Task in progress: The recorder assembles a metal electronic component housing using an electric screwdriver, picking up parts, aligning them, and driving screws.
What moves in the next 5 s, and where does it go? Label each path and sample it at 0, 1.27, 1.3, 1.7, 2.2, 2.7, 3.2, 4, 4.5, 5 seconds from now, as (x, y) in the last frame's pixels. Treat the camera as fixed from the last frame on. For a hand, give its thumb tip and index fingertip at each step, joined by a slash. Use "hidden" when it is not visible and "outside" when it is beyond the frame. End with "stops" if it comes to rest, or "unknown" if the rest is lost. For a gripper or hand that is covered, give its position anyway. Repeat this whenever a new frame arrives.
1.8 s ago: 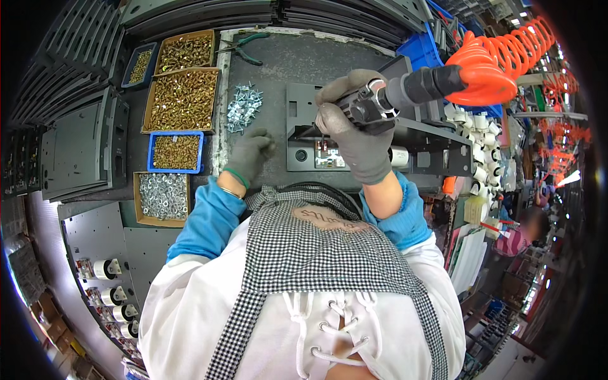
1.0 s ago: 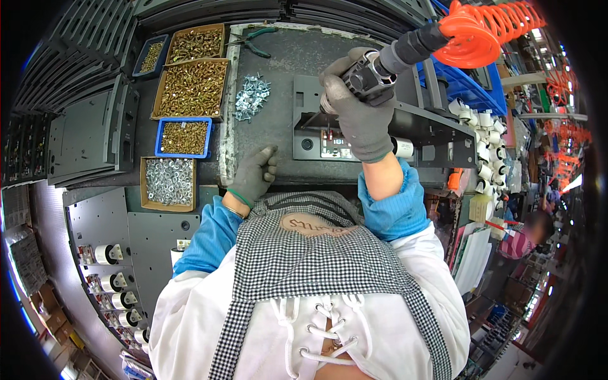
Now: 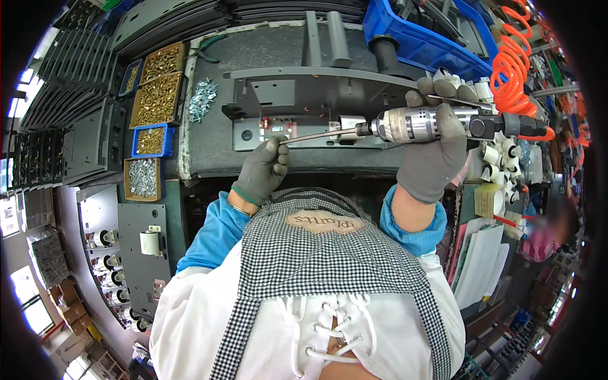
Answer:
silver power screwdriver with orange coiled hose: (423, 124) (449, 123) (449, 122) (448, 97) (440, 96) (443, 88) (442, 89) (417, 133) (403, 118) (382, 80)
assembled gray metal housing with capacitor: (309, 100) (309, 100) (309, 100) (309, 100) (309, 100) (309, 100) (329, 104) stops
left hand: (270, 138)/(280, 143) (384, 148)/(382, 141) (385, 146)/(382, 141) (384, 145)/(382, 145) (385, 154)/(383, 148) (344, 93)/(344, 55) (311, 83)/(308, 38) (314, 79)/(323, 40) (314, 80)/(321, 42) (311, 83)/(323, 47)
right hand: (445, 114)/(463, 86) (433, 105)/(456, 95) (433, 104)/(455, 93) (427, 85)/(451, 73) (412, 85)/(437, 76) (415, 80)/(438, 73) (417, 78)/(441, 71) (406, 114)/(443, 99) (373, 102)/(402, 85) (339, 76)/(364, 55)

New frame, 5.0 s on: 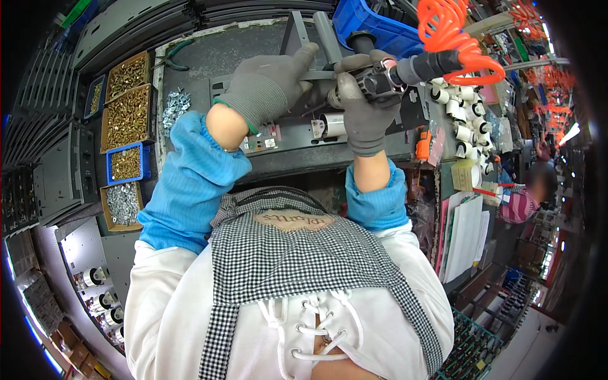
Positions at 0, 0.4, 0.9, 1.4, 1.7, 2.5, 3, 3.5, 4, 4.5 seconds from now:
silver power screwdriver with orange coiled hose: (378, 82) (352, 77) (379, 77) (487, 113) (391, 90) hidden hidden hidden hidden hidden
assembled gray metal housing with capacitor: (313, 103) (307, 105) (314, 99) (346, 96) (332, 97) (300, 92) (398, 191) (380, 345) (310, 333) (274, 308)
left hand: (300, 85)/(309, 47) (301, 85)/(310, 52) (303, 82)/(316, 50) (291, 82)/(306, 45) (288, 88)/(303, 40) (256, 78)/(254, 72) (390, 105)/(425, 100) (402, 335)/(400, 341) (325, 333)/(327, 337) (356, 277)/(359, 280)
right hand: (336, 79)/(360, 58) (310, 81)/(333, 60) (333, 75)/(358, 55) (460, 117)/(479, 101) (392, 104)/(399, 97) (316, 68)/(308, 62) (430, 163)/(427, 142) (360, 348)/(362, 348) (285, 329)/(287, 330) (262, 314)/(261, 315)

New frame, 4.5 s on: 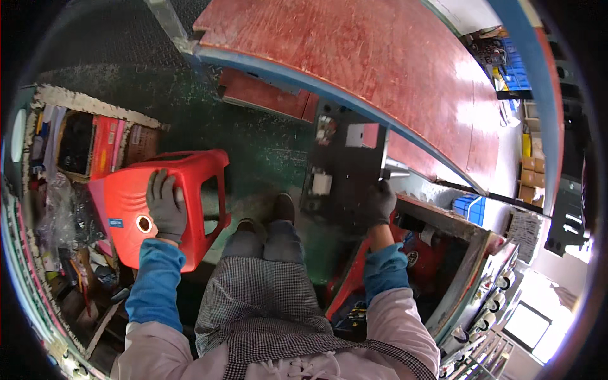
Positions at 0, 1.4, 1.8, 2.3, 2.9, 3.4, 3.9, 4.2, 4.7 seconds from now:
gray metal frame with rollers: (570, 199) (570, 199) (570, 199) (572, 198) (574, 193) (573, 155) hidden hidden outside
left hand: (176, 191)/(171, 179) (192, 180)/(185, 170) (248, 192)/(247, 186) (380, 215)/(372, 199) (578, 186)/(581, 170) unknown
right hand: (371, 187)/(372, 183) (312, 151)/(318, 143) (387, 244)/(391, 211) (575, 239)/(575, 238) (575, 239)/(579, 230) unknown

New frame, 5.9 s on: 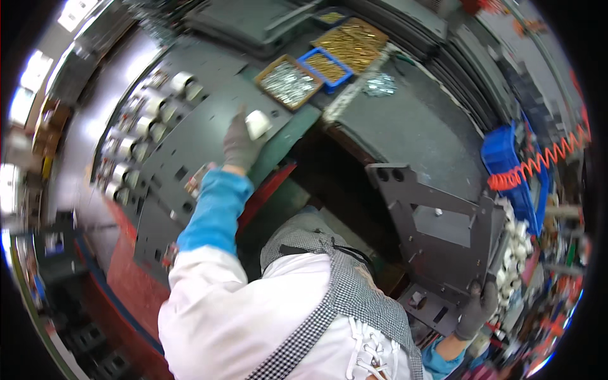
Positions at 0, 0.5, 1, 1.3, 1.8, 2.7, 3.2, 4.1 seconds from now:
gray metal frame with rollers: (442, 242) (481, 202) (538, 218) (528, 238) (498, 172) (456, 145) (451, 148) (455, 139)
gray metal plate with white capacitor and circuit board: (204, 142) (196, 102) (414, 105) (434, 152) (416, 149) stops
left hand: (263, 138)/(240, 110) (226, 111)/(202, 91) (419, 157)/(443, 126) (449, 193)/(464, 177) (425, 150)/(430, 134) (387, 111)/(387, 108) (381, 111)/(381, 109) (378, 91)/(374, 78)
right hand: (476, 283)/(480, 276) (508, 256)/(515, 250) (548, 271)/(552, 268) (542, 284)/(548, 279) (534, 200)/(539, 192) (485, 162)/(489, 151) stops

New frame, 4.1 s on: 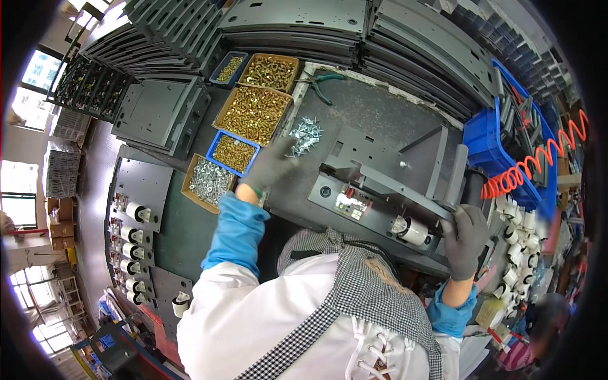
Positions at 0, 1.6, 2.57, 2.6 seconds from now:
silver power screwdriver with orange coiled hose: (472, 264) (472, 264) (481, 224) (492, 224)
gray metal frame with rollers: (409, 188) (426, 197) (444, 210) (444, 210)
left hand: (297, 158)/(293, 136) (215, 94)/(220, 84) (431, 134)/(434, 128) (431, 135)/(434, 129)
right hand: (446, 222)/(456, 211) (429, 215)/(445, 206) (472, 241)/(481, 228) (477, 242)/(486, 226)

